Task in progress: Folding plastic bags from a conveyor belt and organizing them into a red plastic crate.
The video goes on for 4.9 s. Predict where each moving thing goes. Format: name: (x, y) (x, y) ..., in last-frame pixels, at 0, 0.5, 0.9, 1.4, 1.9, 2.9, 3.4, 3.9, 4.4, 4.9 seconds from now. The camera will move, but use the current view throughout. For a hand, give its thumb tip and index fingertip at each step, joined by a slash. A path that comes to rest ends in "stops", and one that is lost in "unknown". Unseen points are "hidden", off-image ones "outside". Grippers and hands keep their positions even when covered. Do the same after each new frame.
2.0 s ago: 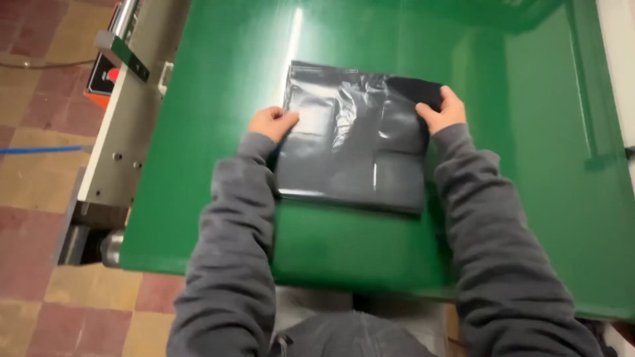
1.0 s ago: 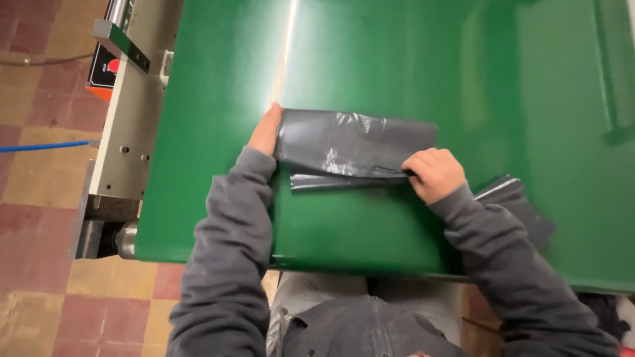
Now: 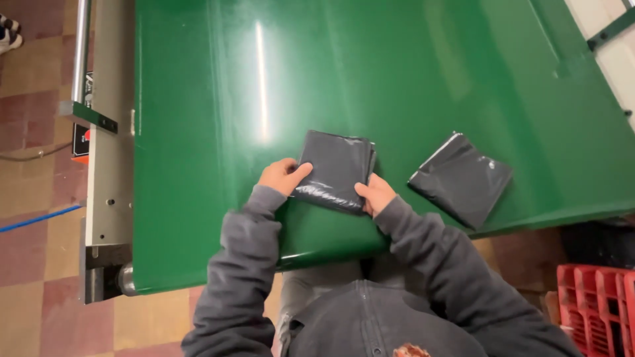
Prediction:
black plastic bag: (335, 171) (366, 160) (461, 144) (465, 136) outside hidden hidden hidden hidden hidden
folded black plastic bag: (461, 179) (461, 179) (465, 137) (473, 137) outside hidden hidden hidden hidden hidden
black plastic bag: hidden hidden hidden hidden hidden (470, 10) (452, 45) (457, 34) (428, 107) (425, 142)
left hand: (304, 162)/(292, 176) (340, 165)/(325, 159) (436, 131)/(416, 130) (445, 129)/(444, 115) (500, 168)/(511, 148) (466, 171)/(467, 158) (439, 198)/(442, 155) (456, 173)/(443, 144) (364, 175)/(366, 168) (367, 103)/(353, 109)
right hand: (355, 183)/(347, 170) (378, 173)/(393, 154) (483, 139)/(521, 120) (468, 129)/(506, 80) outside outside (540, 126)/(596, 102) (563, 73)/(575, 69) (567, 181)/(554, 149) (470, 95)/(486, 85)

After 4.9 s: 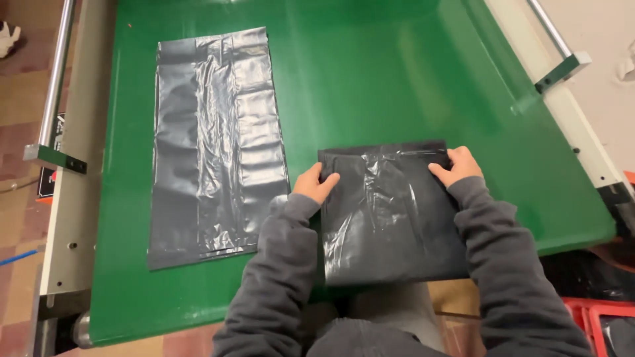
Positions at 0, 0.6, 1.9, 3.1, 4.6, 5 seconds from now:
black plastic bag: (392, 213) (396, 216) (393, 229) (416, 224) stops
black plastic bag: (218, 147) (218, 147) (218, 147) (194, 169) (264, 187) (247, 203)
left hand: (334, 172)/(321, 175) (341, 171)/(324, 158) (347, 277)/(348, 267) (270, 274)/(240, 235) (196, 146)/(182, 146) (148, 175)/(204, 176)
right hand: (431, 165)/(445, 156) (424, 167)/(437, 144) (414, 268)/(400, 241) (298, 231)/(290, 204) (287, 138)/(290, 114) (305, 182)/(299, 176)

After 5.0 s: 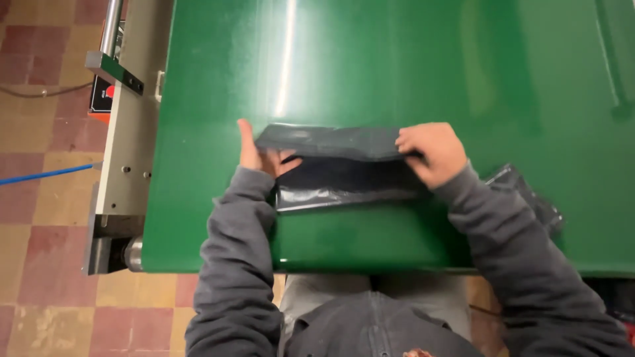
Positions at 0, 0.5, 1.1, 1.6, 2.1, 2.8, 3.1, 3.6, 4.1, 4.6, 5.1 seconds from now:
black plastic bag: (524, 198) (524, 198) (524, 198) (524, 198) (504, 167) outside hidden hidden hidden hidden hidden
black plastic bag: (342, 167) (356, 185) (385, 201) (504, 208) (517, 163) outside hidden hidden hidden hidden hidden
black plastic bag: hidden hidden hidden hidden hidden hidden hidden hidden (315, 68) (325, 89) (327, 98)
left hand: (239, 120)/(288, 127) (308, 221)/(303, 212) (362, 184)/(342, 178) (469, 199)/(467, 188) (495, 149)/(472, 130) (598, 195)/(613, 173) (499, 158)/(498, 143) unknown
right hand: (409, 153)/(407, 146) (364, 234)/(351, 205) (403, 218)/(394, 202) (510, 200)/(530, 182) (534, 169)/(579, 148) outside outside outside unknown

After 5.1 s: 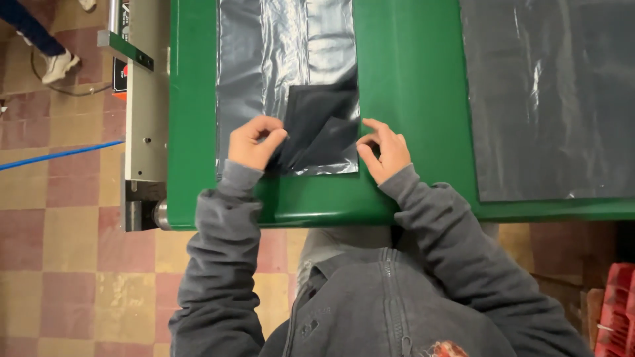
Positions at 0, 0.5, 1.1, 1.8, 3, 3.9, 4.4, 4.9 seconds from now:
black plastic bag: (288, 84) (280, 79) (280, 79) (278, 82) (278, 95) (272, 96) (274, 93) (269, 91)
left hand: (285, 136)/(284, 133) (160, 102)/(125, 96) (161, 97)/(123, 83) (342, 179)/(331, 159) (265, 131)/(265, 133) (277, 155)/(277, 158) (256, 150)/(249, 140) (269, 160)/(268, 150)
right hand: (361, 148)/(366, 122) (364, 167)/(358, 142) (354, 160)/(351, 133) (344, 160)/(341, 140) (340, 149)/(336, 126) (336, 148)/(333, 129) (333, 153)/(331, 136) (333, 156)/(331, 146)

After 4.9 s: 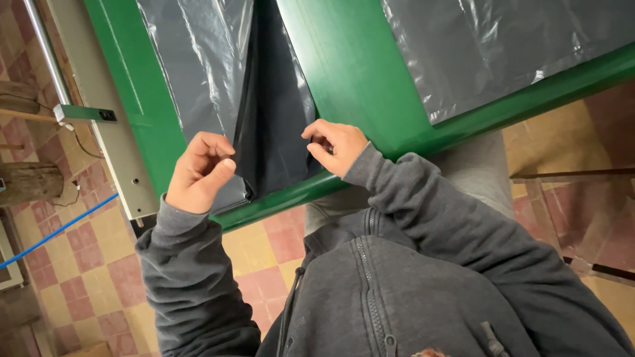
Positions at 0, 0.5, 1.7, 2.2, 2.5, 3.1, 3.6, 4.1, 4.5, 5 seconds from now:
black plastic bag: (218, 84) (233, 92) (231, 97) (230, 97) (234, 96) (254, 79) (273, 78) (270, 101) (266, 89) (267, 99)
left hand: (232, 164)/(228, 153) (285, 157)/(279, 146) (300, 161)/(293, 156) (301, 153)/(299, 145) (300, 149)/(298, 145) (215, 131)/(215, 132) (342, 180)/(335, 154) (294, 193)/(281, 182) (244, 211)/(234, 203) (239, 204)/(234, 196)
right hand: (311, 148)/(309, 137) (304, 152)/(307, 141) (311, 146)/(310, 134) (312, 148)/(310, 131) (315, 150)/(313, 131) (341, 147)/(341, 136) (354, 156)/(355, 151) (353, 167)/(352, 160) (249, 212)/(230, 195) (238, 208)/(228, 203)

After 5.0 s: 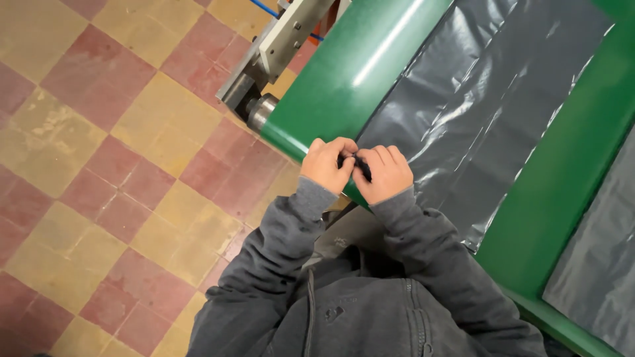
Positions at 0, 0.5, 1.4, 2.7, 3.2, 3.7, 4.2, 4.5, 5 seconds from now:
black plastic bag: (481, 114) (480, 111) (478, 112) (487, 104) (486, 102) (487, 96) (499, 93) (500, 95) (542, 106)
left hand: (350, 160)/(354, 150) (350, 157)/(350, 150) (355, 157)/(356, 156) (383, 178)/(353, 149) (433, 193)/(412, 147) (423, 164)/(416, 149) (420, 143)/(409, 136) (405, 138)/(401, 139) (376, 128)/(369, 126)
right hand: (358, 166)/(360, 156) (370, 160)/(374, 158) (364, 163)/(370, 150) (495, 156)/(494, 150) (457, 155)/(482, 142) (444, 153)/(457, 137) (413, 159)/(435, 134) (420, 162)/(437, 141) outside

